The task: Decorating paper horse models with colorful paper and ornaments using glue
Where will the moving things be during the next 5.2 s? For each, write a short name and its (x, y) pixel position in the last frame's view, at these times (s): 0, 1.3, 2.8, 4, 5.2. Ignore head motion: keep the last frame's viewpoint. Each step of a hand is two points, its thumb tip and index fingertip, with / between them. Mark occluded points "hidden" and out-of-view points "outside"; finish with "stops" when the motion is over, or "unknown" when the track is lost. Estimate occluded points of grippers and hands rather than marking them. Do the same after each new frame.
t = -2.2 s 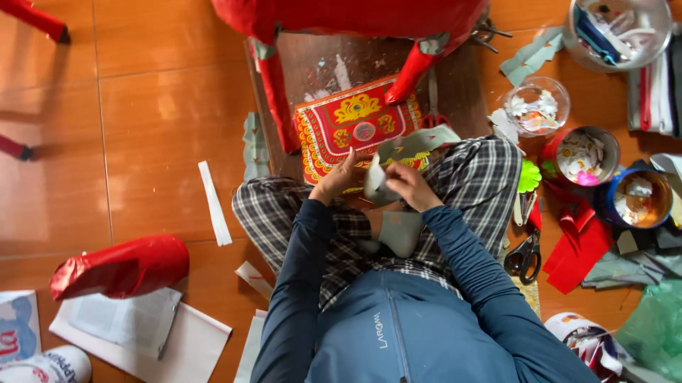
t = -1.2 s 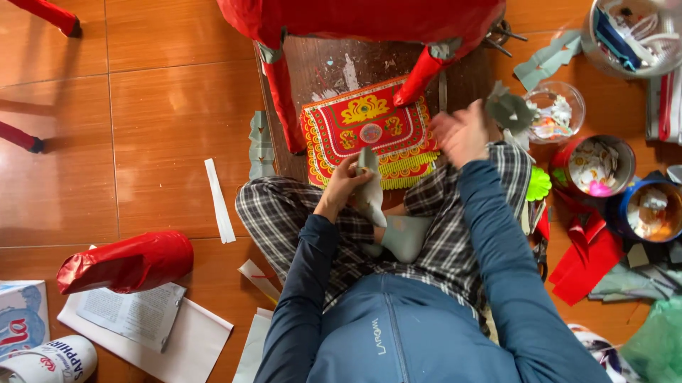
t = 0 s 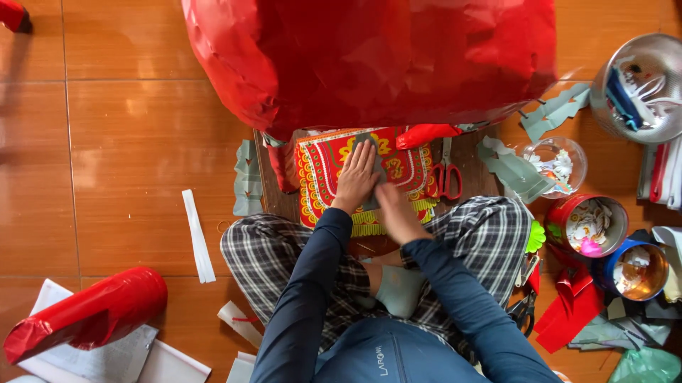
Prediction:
red and yellow paper saddle cloth: (364, 176) (364, 176) (382, 187) (366, 242) (341, 198)
grey paper cutout: (372, 165) (382, 186) (382, 186) (357, 220) (331, 190)
left hand: (381, 172)/(375, 145) (308, 180)/(313, 171) (332, 194)/(330, 185) (326, 217)/(330, 208) (302, 174)/(304, 169)
right hand: (373, 206)/(376, 185) (340, 202)/(342, 199) (350, 209)/(361, 211) (338, 260)/(337, 238) (414, 137)/(429, 132)

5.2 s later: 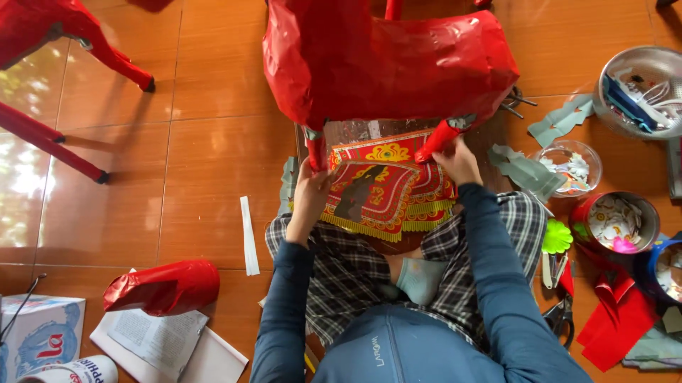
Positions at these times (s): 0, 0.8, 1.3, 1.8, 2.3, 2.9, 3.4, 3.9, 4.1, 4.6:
red paper horse: (389, 72) (369, 68) stops
red and yellow paper saddle cloth: (368, 198) (387, 181) (402, 135) (401, 123) (416, 121) (416, 120) (421, 119) (421, 121) (401, 142) (401, 142)
grey paper cutout: (359, 191) (394, 181) (403, 135) (406, 122) (407, 141) stops
left hand: (334, 177)/(336, 175) (327, 165)/(328, 161) (316, 115)/(317, 121) (321, 107)/(313, 116) (442, 67)/(431, 36) (446, 58)/(420, 30) (446, 60)/(424, 29) (445, 60)/(430, 25) (440, 61)/(438, 14) (305, 107)/(236, 68)
right hand: (434, 154)/(448, 150) (438, 175)/(433, 167) (490, 99)/(487, 105) (487, 83)/(489, 98) (480, 85)/(481, 98) (471, 108)/(474, 103) (488, 98)/(488, 89) (485, 105)/(480, 89) (508, 121)/(508, 107) (434, 200)/(433, 193)

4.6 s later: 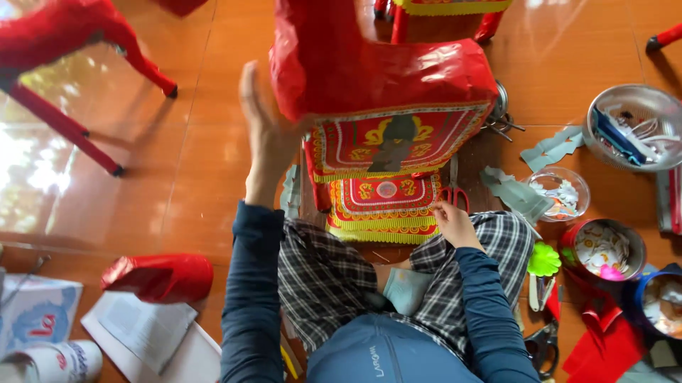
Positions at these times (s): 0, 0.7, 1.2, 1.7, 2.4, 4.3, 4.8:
bundle of white paper strips: hidden hidden (236, 291) (236, 284) (237, 233) (247, 237) (254, 243)
white paper fringe strip: hidden hidden hidden hidden hidden (352, 118) (330, 83)
left hand: (317, 107)/(255, 63) (232, 176)/(222, 178) (247, 227)/(238, 225) (240, 228)/(233, 218) (229, 219)/(230, 220) (214, 225)/(216, 226) (224, 149)/(202, 122)
right hand: (434, 211)/(434, 203) (448, 217)/(448, 211) (452, 217)/(454, 224) (447, 217)/(451, 220) (444, 223)/(447, 219) (319, 74)/(351, 51) unknown

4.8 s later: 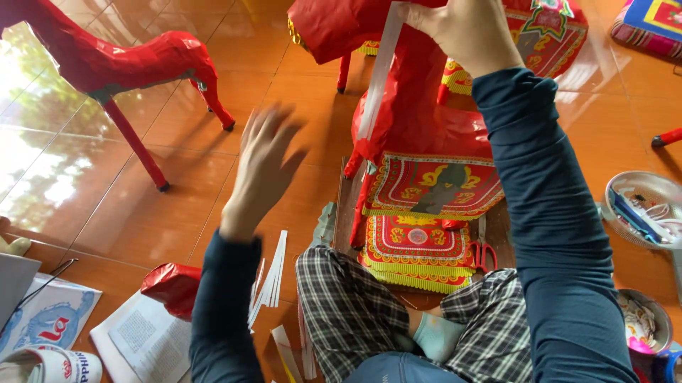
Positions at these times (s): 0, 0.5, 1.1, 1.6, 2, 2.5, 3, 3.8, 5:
white paper fringe strip: (398, 121) (386, 87) (388, 73) (399, 67) stops
paper flower ornament: hidden hidden hidden hidden hidden hidden hidden (409, 288) (426, 269)
left hand: (306, 154)/(300, 127) (400, 20)/(402, 5) (400, 10)/outside unknown

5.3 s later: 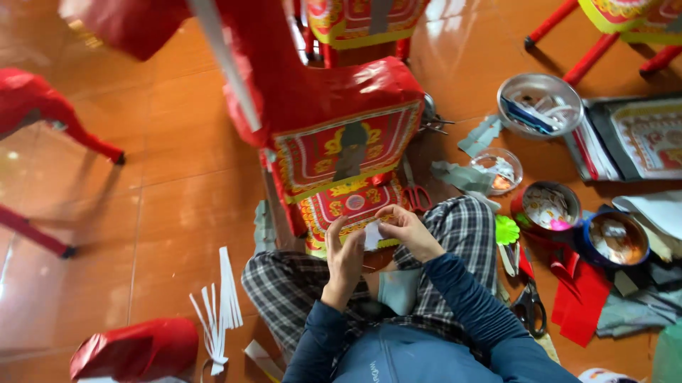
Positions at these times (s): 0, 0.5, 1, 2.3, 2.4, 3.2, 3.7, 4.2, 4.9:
paper flower ornament: (372, 234) (342, 206) outside hidden hidden hidden hidden hidden hidden
stack of yellow paper strips: (262, 360) (262, 360) (262, 360) (262, 360) (262, 360) (262, 360) outside (319, 297) (251, 369)
left hand: (362, 237)/(364, 230) (336, 218)/(330, 218) (229, 24)/outside (209, 72)/(149, 43) (193, 124)/(149, 108) outside outside (331, 325)/(313, 301) (220, 360)/(233, 345)
right hand: (378, 227)/(376, 215) (345, 215)/(342, 212) outside (345, 20)/outside (357, 90)/(357, 77) (402, 216)/(399, 213) (389, 239)/(385, 237) (332, 305)/(334, 304) (361, 310)/(351, 290)

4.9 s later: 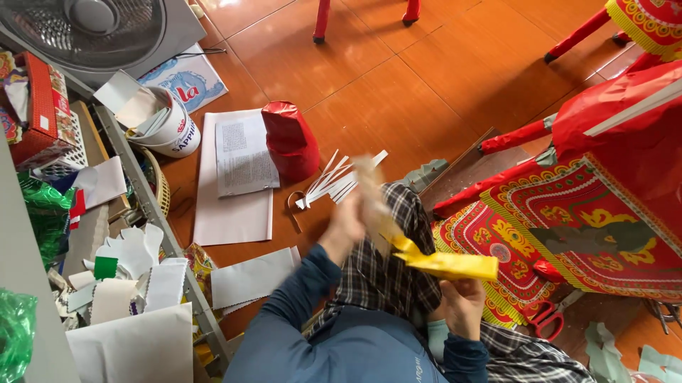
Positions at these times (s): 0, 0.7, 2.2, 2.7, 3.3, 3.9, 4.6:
stack of yellow paper strips: (382, 213) (325, 241) (359, 236) stops
yellow paper strip: (456, 266) (460, 289) (491, 283) (488, 301) (458, 260) (475, 246) (473, 249)
thin glue stick: hidden hidden (663, 305) (663, 305) (663, 305) (655, 278) (608, 289)
left hand: (361, 184)/(373, 187) (321, 233)/(315, 216) (480, 275)/(482, 278) (468, 317)/(468, 310) (457, 270)/(462, 273) (466, 264)/(467, 265) (465, 261)/(464, 257)
right hand: (444, 284)/(457, 268) (465, 285)/(476, 272) (499, 288)/(519, 294) (535, 293)/(526, 291) (670, 322)/(650, 305) (613, 281)/(627, 281) (599, 298)/(598, 291)

